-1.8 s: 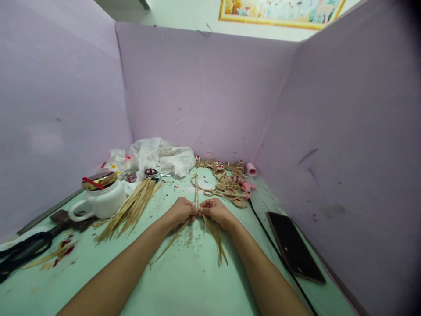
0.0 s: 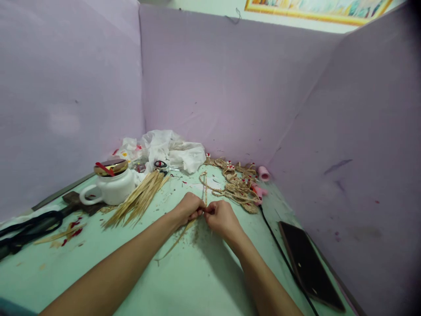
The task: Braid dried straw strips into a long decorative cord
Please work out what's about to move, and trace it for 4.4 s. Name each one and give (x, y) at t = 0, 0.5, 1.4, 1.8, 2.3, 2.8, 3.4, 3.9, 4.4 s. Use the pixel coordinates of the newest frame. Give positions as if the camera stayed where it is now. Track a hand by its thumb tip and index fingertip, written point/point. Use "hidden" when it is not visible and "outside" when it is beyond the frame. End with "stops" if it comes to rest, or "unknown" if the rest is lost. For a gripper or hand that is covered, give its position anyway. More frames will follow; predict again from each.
left hand: (206, 210)/(203, 211) (206, 210)/(202, 210) (209, 224)/(206, 227) (205, 211)/(207, 215) (206, 210)/(205, 215) (204, 213)/(203, 216) (201, 213)/(203, 213) (208, 211)/(209, 214) (206, 215)/(204, 214)
right hand: (208, 216)/(204, 219) (207, 205)/(207, 209) (206, 212)/(209, 213) (204, 209)/(208, 215) (207, 210)/(209, 215) (206, 212)/(207, 212) (208, 211)/(209, 213) (207, 210)/(209, 213) (212, 214)/(212, 218)

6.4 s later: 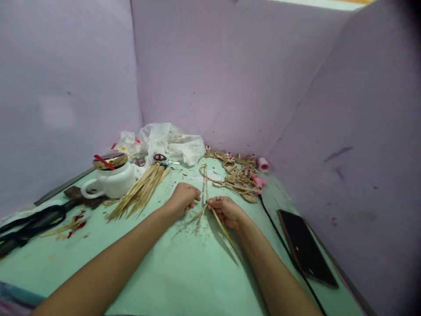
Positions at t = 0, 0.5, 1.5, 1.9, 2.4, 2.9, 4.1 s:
left hand: (202, 194)/(202, 200) (206, 206)/(203, 207) (204, 205)/(201, 205) (201, 207)/(201, 209) (212, 222)/(211, 222) (204, 207)/(204, 210) (200, 208)/(200, 210)

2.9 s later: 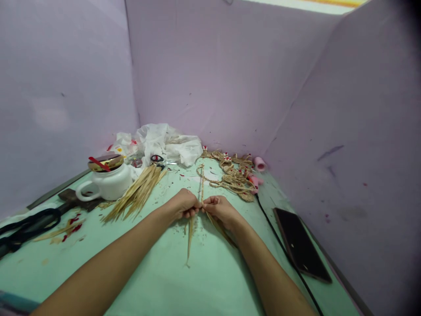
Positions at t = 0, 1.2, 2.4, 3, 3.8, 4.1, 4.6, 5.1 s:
right hand: (203, 208)/(203, 210) (202, 206)/(206, 209) (206, 211)/(204, 213) (207, 200)/(207, 204) (203, 211)/(204, 212) (200, 210)/(202, 212) (205, 212)/(203, 214) (202, 217)/(204, 222)

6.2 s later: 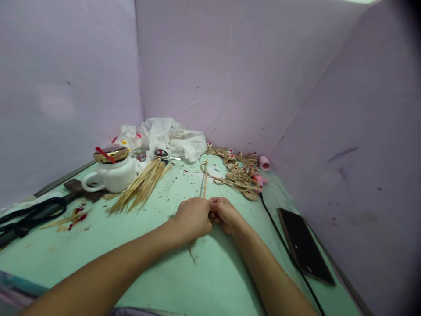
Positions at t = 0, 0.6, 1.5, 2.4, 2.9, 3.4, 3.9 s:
left hand: (207, 218)/(205, 218) (201, 211)/(202, 212) (202, 209)/(199, 210) unknown
right hand: (206, 209)/(207, 209) (203, 210)/(205, 209) (206, 204)/(206, 208) (206, 211)/(206, 210) (203, 212)/(204, 211) (204, 217)/(205, 222) (209, 198)/(209, 202)

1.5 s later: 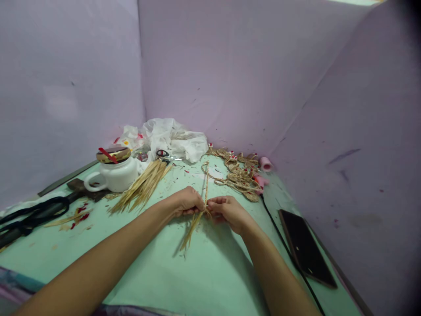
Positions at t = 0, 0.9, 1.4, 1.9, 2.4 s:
right hand: (207, 205)/(206, 208) (207, 211)/(206, 210) (204, 212)/(204, 211) (205, 217)/(205, 222) (209, 198)/(210, 203)

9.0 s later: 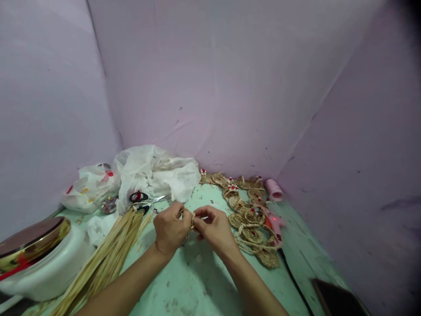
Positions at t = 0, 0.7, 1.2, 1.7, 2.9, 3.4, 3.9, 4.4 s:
braided straw cord with loose ends: (193, 223) (194, 227) (203, 225) (201, 210) (200, 202) (203, 201) (203, 201) (202, 205)
left hand: (183, 210)/(184, 216) (187, 216)/(190, 220) (196, 225)/(196, 232) (196, 211)/(197, 215) (198, 203)/(198, 206) (200, 201)/(197, 202) (196, 204)/(196, 207) (196, 205)/(196, 206)
right hand: (192, 218)/(193, 216) (191, 234)/(198, 238) (210, 217)/(211, 221) (205, 206)/(206, 213) (203, 197)/(200, 198) (205, 196)/(201, 199) (208, 203)/(204, 202) (208, 214)/(205, 217)

